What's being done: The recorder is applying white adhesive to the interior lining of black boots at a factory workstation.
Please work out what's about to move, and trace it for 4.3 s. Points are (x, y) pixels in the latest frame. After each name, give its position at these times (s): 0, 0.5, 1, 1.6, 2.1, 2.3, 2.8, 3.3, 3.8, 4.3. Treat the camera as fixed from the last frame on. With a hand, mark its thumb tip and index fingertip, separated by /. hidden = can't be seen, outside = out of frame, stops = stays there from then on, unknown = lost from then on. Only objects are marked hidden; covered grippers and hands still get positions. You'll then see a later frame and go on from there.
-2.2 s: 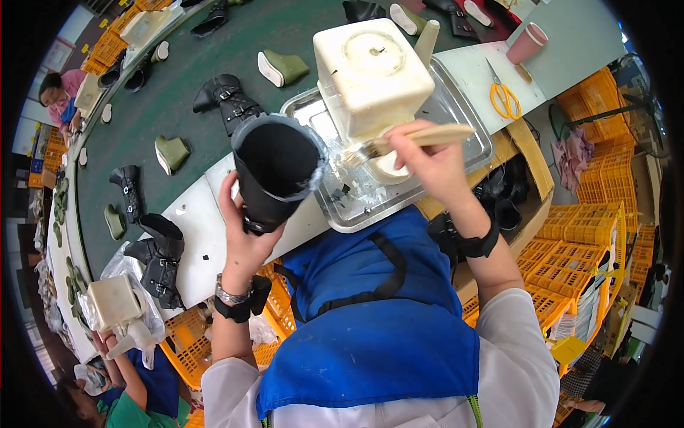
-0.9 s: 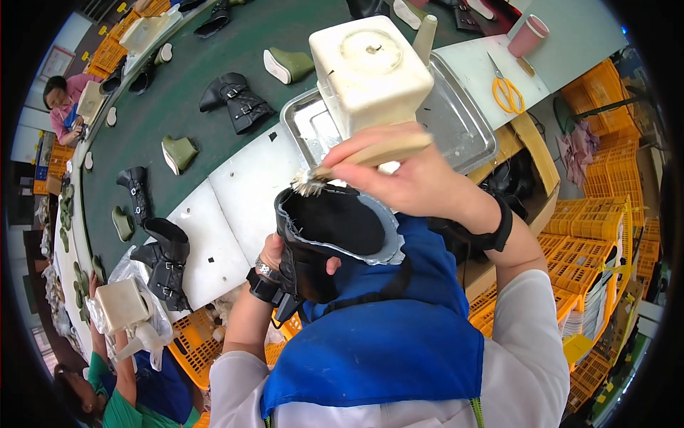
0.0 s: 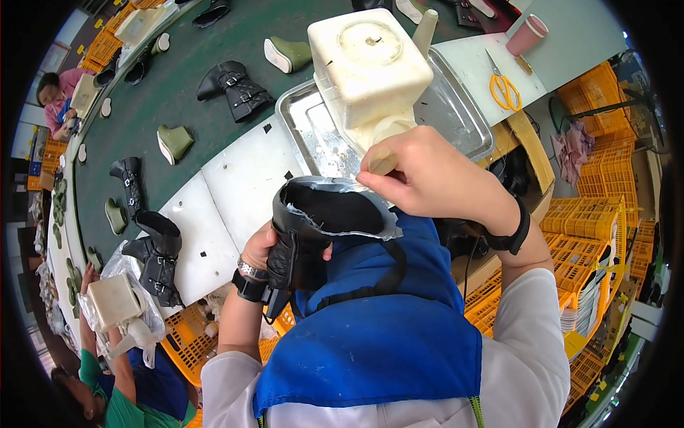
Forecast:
black buckled boot: (315, 228) (262, 192) (233, 199) (220, 194) (170, 243) (140, 249) (99, 231) (81, 232) hidden hidden
wooden glue brush: (379, 167) (437, 120) (411, 136) (407, 125) stops
black boot upper: hidden hidden hidden hidden hidden hidden hidden hidden (455, 220) (468, 239)
left hand: (267, 235)/(325, 211) (231, 195)/(287, 173) (205, 214)/(243, 184) (248, 214)/(196, 196) (163, 257)/(182, 230) (134, 278)/(150, 240) (108, 236)/(91, 233) (84, 237)/(69, 232) (405, 278)/(427, 248) (408, 271)/(428, 245)
right hand: (370, 179)/(373, 174) (421, 118)/(416, 117) (398, 139)/(408, 144) (444, 153)/(441, 151) (469, 208)/(470, 213) (461, 204)/(462, 208) (459, 210)/(465, 213) (460, 206)/(462, 208) (469, 220)/(470, 220) (471, 256)/(474, 248)

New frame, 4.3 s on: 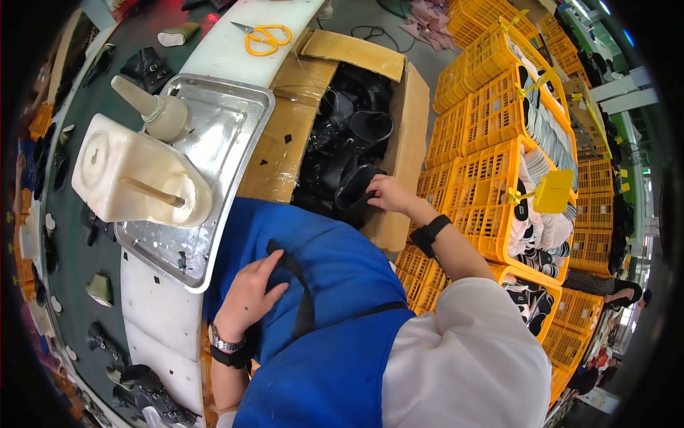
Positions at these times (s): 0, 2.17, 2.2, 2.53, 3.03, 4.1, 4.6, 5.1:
left hand: (283, 287)/(280, 253) (247, 344)/(247, 347) (252, 345)/(252, 348) (247, 350)/(250, 349) (220, 331)/(206, 315) unknown
right hand: (370, 202)/(367, 192) (291, 229)/(291, 227) (284, 229)/(285, 227) (302, 212)/(304, 209) (285, 190)/(288, 187) (288, 233)/(288, 230) (261, 401)/(260, 384) (250, 427)/(261, 423)

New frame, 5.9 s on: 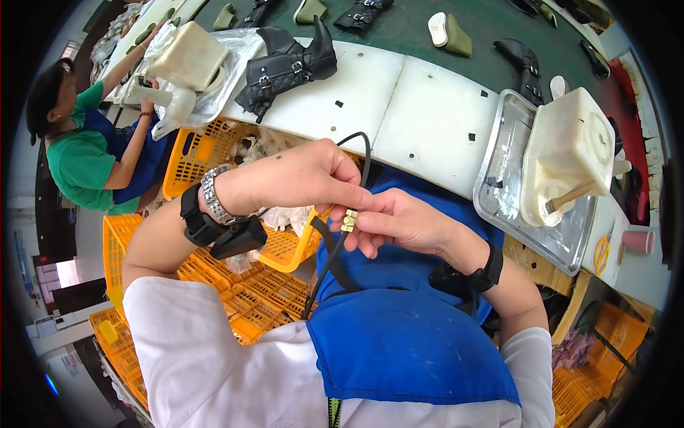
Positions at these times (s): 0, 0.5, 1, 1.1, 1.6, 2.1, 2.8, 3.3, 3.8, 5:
black buckled boot: (291, 71) (291, 71) (291, 71) (291, 71) (291, 71) (291, 71) (291, 71) (291, 71) (291, 71) (402, 59)
left hand: (370, 203)/(345, 217) outside unknown
right hand: (356, 216)/(349, 237) (271, 293)/(285, 297) (282, 269)/(276, 256) (286, 266)/(282, 254) (288, 274)/(288, 267) (291, 296)/(287, 291) (310, 300)/(285, 275) (466, 265)/(459, 249) (530, 260)/(527, 248) (540, 230)/(536, 221)

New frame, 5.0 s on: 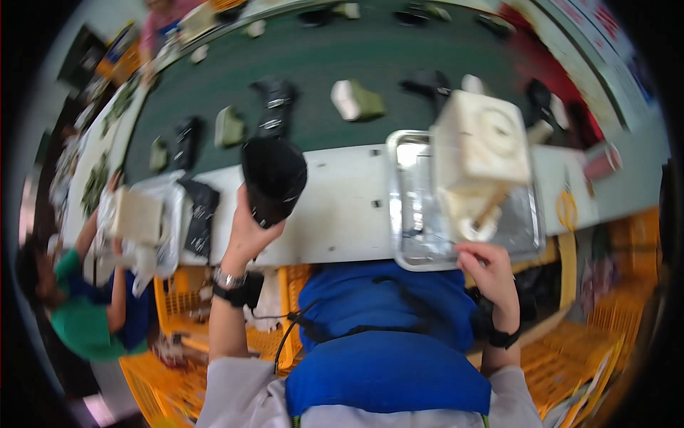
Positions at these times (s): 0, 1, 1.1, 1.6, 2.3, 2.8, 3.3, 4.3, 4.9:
wooden glue brush: (487, 209) (512, 218) (516, 217) (544, 202) (524, 232) (537, 204) (535, 195) (500, 202) (493, 208)
black buckled boot: (273, 180) (327, 173) (332, 181) (449, 254) (460, 247) (453, 251) (451, 247) (421, 192) (411, 188)
left hand: (278, 219)/(257, 183) (331, 185)/(343, 145) (343, 205)/(356, 152) (384, 307)/(428, 248) (410, 283)/(438, 263) (396, 304)/(430, 216) (399, 297)/(427, 216) (389, 229)/(400, 181) (383, 223)/(394, 180)
right hand: (464, 254)/(458, 248) (514, 209)/(513, 208) (519, 206)/(518, 205) (564, 202)/(544, 191) (503, 230)/(512, 222) (518, 204)/(516, 202) (522, 191)/(516, 189) (488, 198)/(483, 196) (487, 201)/(478, 200)

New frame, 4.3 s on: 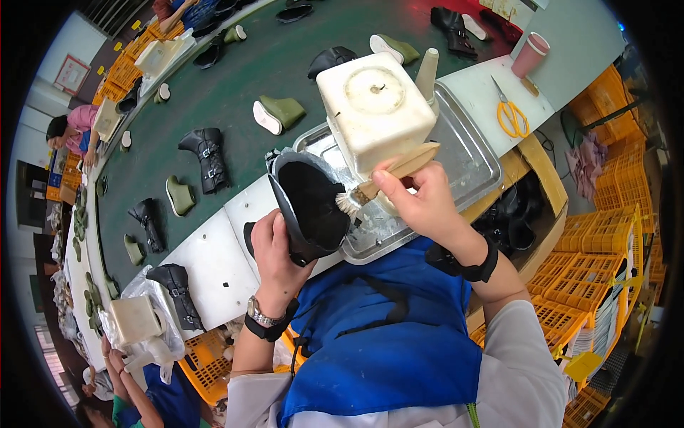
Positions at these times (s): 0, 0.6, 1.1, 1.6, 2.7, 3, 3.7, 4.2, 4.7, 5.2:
wooden glue brush: (389, 178) (380, 189) (369, 215) (367, 226) (332, 212) (343, 229) (344, 208) (360, 196) (368, 195) (420, 189)
black buckled boot: (302, 209) (291, 209) (278, 211) (275, 220) (313, 282) (308, 285) (307, 289) (296, 288) (291, 279) (194, 265)
left hand: (312, 245)/(283, 207) (304, 242)/(276, 209) (284, 231)/(274, 219) (278, 234)/(279, 230) (265, 300)/(309, 270) (261, 308)/(306, 271) (262, 335)/(293, 278) (275, 317)/(275, 261) (276, 316)/(265, 257) (182, 275)/(187, 249)
right hand: (375, 179)/(373, 178) (371, 185)/(365, 186) (353, 218)/(353, 216) (356, 232)/(350, 238) (306, 236)/(304, 228) (323, 247)/(324, 241) (317, 233)/(315, 228) (341, 202)/(336, 207) (348, 200)/(343, 200) (406, 191)/(406, 188)

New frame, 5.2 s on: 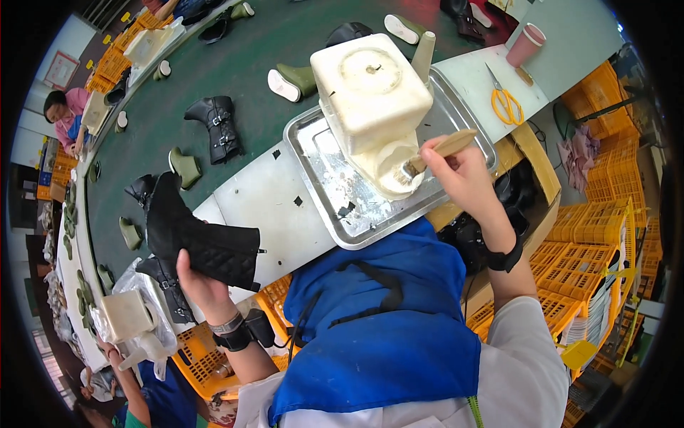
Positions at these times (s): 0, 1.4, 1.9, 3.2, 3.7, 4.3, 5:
wooden glue brush: (436, 154) (397, 153) stops
black buckled boot: (195, 241) (208, 221) (209, 218) (182, 220) (90, 241) (117, 240) (117, 240)
left hand: (181, 252)/(188, 224) (225, 242)/(194, 215) (222, 238)/(197, 212) (202, 235)/(165, 216) (101, 237)/(83, 240) (121, 236)/(100, 242) (230, 299)/(208, 273)
right hand: (424, 154)/(422, 153) (435, 151)/(435, 150) (396, 224)/(415, 227) (470, 277)/(460, 264) (385, 263)/(380, 242) (345, 234)/(349, 211) (458, 281)/(456, 272)

